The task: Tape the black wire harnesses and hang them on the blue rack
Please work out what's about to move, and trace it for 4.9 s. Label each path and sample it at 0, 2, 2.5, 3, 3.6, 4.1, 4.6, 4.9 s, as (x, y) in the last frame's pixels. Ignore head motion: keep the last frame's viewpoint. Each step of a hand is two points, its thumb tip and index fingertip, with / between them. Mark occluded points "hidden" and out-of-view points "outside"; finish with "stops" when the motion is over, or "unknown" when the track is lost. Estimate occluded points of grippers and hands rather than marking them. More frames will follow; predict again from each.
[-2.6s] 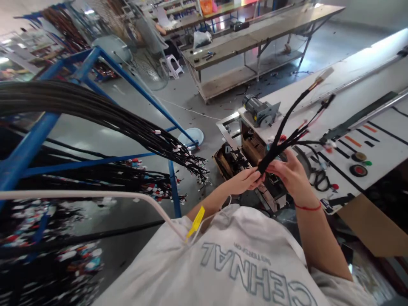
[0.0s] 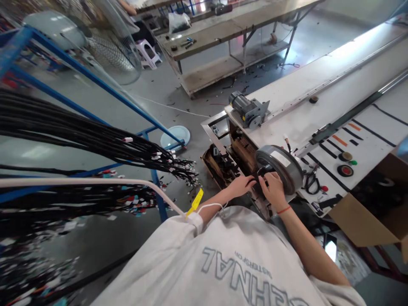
black wire harness: (258, 177) (274, 154) hidden hidden (233, 190) (229, 188) (230, 196) (264, 179)
dark gray sliding clamp bar: (344, 118) hidden (312, 143) (328, 141) stops
left hand: (255, 182)/(255, 181) (272, 161)/(277, 159) unknown

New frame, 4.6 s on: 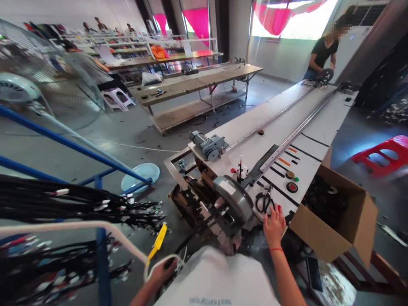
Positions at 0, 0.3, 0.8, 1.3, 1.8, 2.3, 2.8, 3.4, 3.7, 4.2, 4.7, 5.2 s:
black wire harness: (190, 237) (222, 209) (216, 214) (211, 216) (206, 223) (210, 217) (206, 224) (200, 231) (209, 220) (213, 217) (217, 214) (204, 228)
left hand: (182, 255)/(181, 258) (220, 212)/(217, 220) (214, 217)/(207, 229) (211, 220)/(208, 229) (208, 228)/(207, 231) (211, 220)/(210, 228) (208, 230)/(204, 237) (199, 237)/(199, 239) (207, 223)/(207, 229) unknown
right hand: (269, 214)/(272, 205) (275, 206)/(295, 212) (280, 204)/(293, 215) stops

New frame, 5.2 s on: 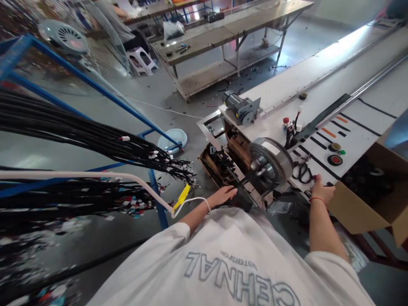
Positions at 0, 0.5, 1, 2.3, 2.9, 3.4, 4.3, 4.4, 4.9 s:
black wire harness: (240, 184) (249, 178) (256, 181) (243, 180) (251, 175) (250, 173) (243, 181) (244, 181) (249, 174)
left hand: (238, 190)/(234, 197) (248, 172)/(250, 171) (262, 180)/(261, 183) (245, 183)/(240, 190) (251, 174)/(247, 184) (251, 174)/(247, 183) (240, 185)/(238, 191) (245, 183)/(241, 189) (251, 174)/(250, 180)
right hand: (316, 176)/(328, 186) (321, 179)/(327, 186) (321, 179)/(329, 184) (313, 176)/(327, 185) (318, 175)/(327, 184) (313, 175)/(327, 184) (316, 176)/(328, 185) (316, 176)/(328, 185) (316, 171)/(336, 172)

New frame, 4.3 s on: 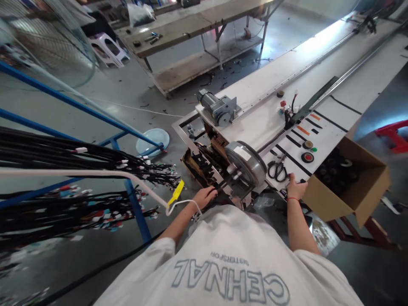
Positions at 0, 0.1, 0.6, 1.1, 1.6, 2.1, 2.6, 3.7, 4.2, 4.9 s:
black wire harness: (221, 186) (222, 186) (226, 179) (228, 173) (236, 172) (223, 172) (229, 168) (226, 182) (228, 184) (228, 174)
black scissors: (277, 168) (277, 168) (277, 168) (277, 168) (278, 168) (228, 182) (282, 191) (277, 179) stops
left hand: (217, 190)/(216, 196) (221, 188)/(219, 194) (227, 179)/(227, 184) (231, 166)/(232, 175) (237, 173)/(232, 171) (229, 161)/(225, 152) (227, 168)/(232, 169) (230, 186)/(222, 194) (227, 186)/(225, 194) (228, 172)/(227, 178)
right hand: (291, 174)/(303, 181) (291, 174)/(303, 181) (291, 170)/(309, 170) unknown

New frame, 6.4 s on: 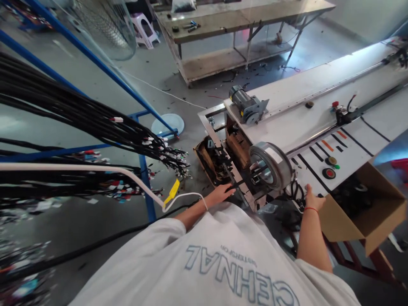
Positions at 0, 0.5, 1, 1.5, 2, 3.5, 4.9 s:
black wire harness: (235, 185) (233, 186) (239, 183) (241, 183) (230, 182) (242, 181) (237, 181)
left hand: (235, 190)/(233, 193) (234, 191)/(233, 193) (240, 187)/(240, 187) (243, 188)/(241, 189) (225, 191)/(219, 193) (245, 184)/(243, 184) (238, 185)/(235, 188)

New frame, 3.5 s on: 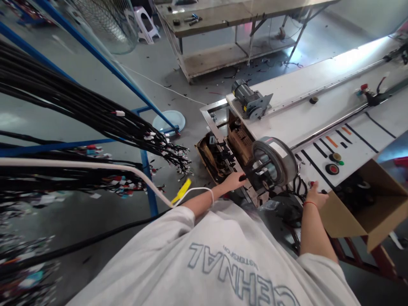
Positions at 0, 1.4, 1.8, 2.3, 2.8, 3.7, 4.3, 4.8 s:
black wire harness: (245, 177) (240, 177) (244, 176) (230, 176) (214, 182) (229, 178) (232, 174) (232, 180)
left hand: (248, 180)/(245, 180) (240, 180)/(238, 183) (245, 184)/(243, 183) (220, 184)/(214, 186) (209, 183)/(208, 190) (230, 180)/(230, 188) (228, 177)/(229, 174) (235, 173)/(235, 185)

